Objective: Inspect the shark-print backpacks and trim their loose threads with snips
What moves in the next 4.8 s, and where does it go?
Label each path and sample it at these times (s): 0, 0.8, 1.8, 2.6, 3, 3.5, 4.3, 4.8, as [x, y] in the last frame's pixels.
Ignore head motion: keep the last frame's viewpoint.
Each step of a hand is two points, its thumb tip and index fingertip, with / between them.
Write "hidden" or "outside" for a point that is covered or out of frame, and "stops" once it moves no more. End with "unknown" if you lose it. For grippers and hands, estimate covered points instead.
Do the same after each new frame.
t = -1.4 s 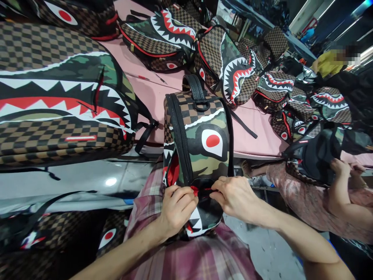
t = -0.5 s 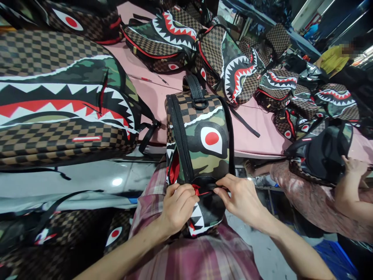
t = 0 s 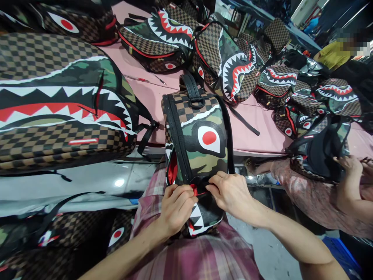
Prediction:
checkered camo shark-print backpack: [196, 161] [192, 162] [190, 163] [198, 164] [197, 164] [196, 162] [208, 147] [215, 158]
small black thread snips: hidden hidden hidden hidden hidden hidden [272, 164] [260, 139]
left hand: [191, 196]/[198, 201] [190, 186]/[190, 187] [186, 186]/[186, 194] [193, 206]/[189, 208] [194, 223]/[193, 222] [195, 204]/[195, 200] [236, 114]/[218, 120] [214, 148]/[190, 164]
right hand: [209, 186]/[212, 188] [213, 189]/[218, 194] [204, 186]/[210, 190] [213, 182]/[214, 183] [217, 181]/[211, 179] [214, 173]/[211, 172] [262, 159]/[253, 160] [255, 135]/[246, 138]

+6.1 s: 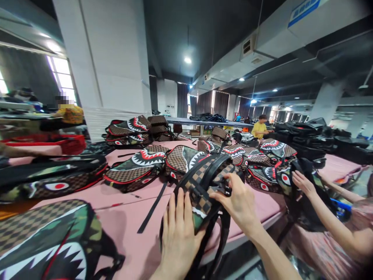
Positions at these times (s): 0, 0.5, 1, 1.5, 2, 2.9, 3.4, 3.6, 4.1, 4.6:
checkered camo shark-print backpack: [198, 204] [208, 207] [182, 210] [172, 212] [169, 217] [181, 213] [176, 216] [176, 216] [170, 223] [179, 215]
small black thread snips: [227, 189] [251, 197] [236, 195] [215, 189] [218, 177] [216, 161] [191, 158] [188, 160] [187, 157] [197, 155]
left hand: [201, 217]/[187, 194] [198, 233]/[201, 206] [140, 213]/[142, 183] [203, 215]/[202, 203] [173, 233]/[177, 206] [189, 218]/[182, 181] [192, 201]/[190, 177] [188, 202]/[183, 186] [184, 220]/[173, 220] [169, 160]/[165, 169]
right hand: [217, 191]/[225, 177] [247, 192]/[246, 193] [228, 191]/[228, 197] [219, 189]/[215, 189] [208, 173]/[202, 173] [201, 164]/[198, 165] [182, 166]/[180, 169] [178, 172]/[180, 176] [176, 162]/[190, 167] [187, 160]/[196, 164]

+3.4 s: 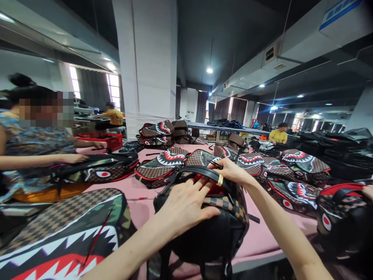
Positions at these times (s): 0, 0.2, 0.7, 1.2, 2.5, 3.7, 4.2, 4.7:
checkered camo shark-print backpack: [201, 222] [201, 221] [196, 228] [203, 221] [211, 219] [205, 220] [205, 233] outside
small black thread snips: [216, 165] [213, 167] [212, 163] [222, 162] [253, 170] [236, 204] [247, 205] [231, 201]
left hand: [216, 209]/[214, 183] [213, 210]/[208, 192] [210, 227]/[198, 225] [195, 165]/[190, 172] [224, 189]/[216, 193] [186, 197]/[181, 216] [204, 224]/[205, 228] [188, 203]/[194, 207]
right hand: [208, 172]/[205, 174] [204, 177]/[205, 181] [202, 167]/[214, 173] [212, 166]/[219, 171] [243, 167]/[238, 175] [223, 209]/[222, 209] [233, 210]/[233, 209] [218, 201]/[219, 205]

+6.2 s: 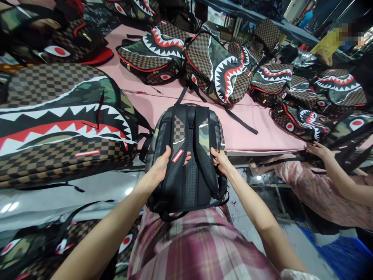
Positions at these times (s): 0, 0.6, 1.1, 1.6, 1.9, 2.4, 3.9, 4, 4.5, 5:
checkered camo shark-print backpack: [188, 159] [187, 161] [188, 142] [195, 136] [198, 139] [197, 143] [186, 154] [188, 154] [186, 158] [179, 161]
small black thread snips: [219, 149] [227, 140] [230, 117] [235, 122] [236, 125] [236, 125] [232, 125] [233, 124] [230, 134] [219, 140]
left hand: [170, 146]/[187, 151] [164, 139]/[175, 143] [200, 90]/[201, 86] [223, 100]/[212, 101] [222, 101]/[212, 99] [220, 99]/[214, 102] [154, 107]/[156, 108] [153, 107]/[155, 108] [152, 108]/[154, 112] [129, 148]/[136, 156]
right hand: [209, 147]/[215, 156] [218, 137]/[218, 144] [223, 115]/[221, 117] [233, 120]/[223, 126] [232, 122]/[223, 127] [231, 124]/[222, 127] [225, 125]/[219, 128] [225, 126]/[219, 129] [221, 134]/[221, 133] [210, 140]/[213, 133]

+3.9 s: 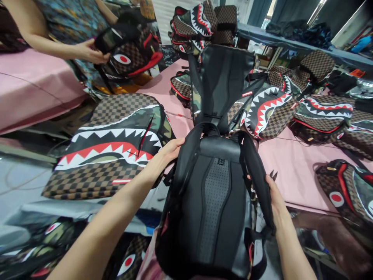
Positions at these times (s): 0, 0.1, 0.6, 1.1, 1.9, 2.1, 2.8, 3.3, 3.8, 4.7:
checkered camo shark-print backpack: [211, 204] [213, 203] [210, 209] [203, 218] [197, 226] [197, 226] [206, 221] [206, 220] [206, 221] [206, 217]
small black thread snips: [273, 177] [274, 176] [269, 189] [258, 204] [202, 211] [203, 210] [196, 211] [194, 222] [199, 223] [229, 224]
left hand: [190, 140]/[191, 141] [189, 140]/[190, 141] [188, 145]/[189, 148] [156, 189]/[161, 195] [174, 198]/[182, 202] [177, 204]/[185, 203] [182, 215]/[187, 214] [179, 217]/[184, 218] [183, 221]/[188, 222] [173, 228]/[182, 209]
right hand: [263, 175]/[253, 174] [263, 176]/[253, 175] [258, 188]/[256, 182] [246, 201]/[249, 188] [185, 215]/[188, 222] [187, 214]/[193, 217] [183, 213]/[187, 217] [194, 227]/[194, 219] [193, 228]/[194, 224] [225, 232]/[229, 213]

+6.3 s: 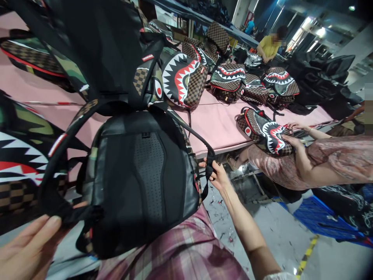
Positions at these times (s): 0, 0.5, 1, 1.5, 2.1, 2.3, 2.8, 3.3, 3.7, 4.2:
checkered camo shark-print backpack: [143, 180] [148, 175] [141, 179] [131, 187] [137, 179] [136, 181] [143, 178] [129, 185] [121, 191] [112, 202]
small black thread snips: [212, 176] [221, 169] [220, 172] [220, 176] [215, 172] [214, 176] [206, 185] [151, 218] [111, 252] hidden
right hand: [213, 162]/[205, 161] [210, 175]/[208, 172] unknown

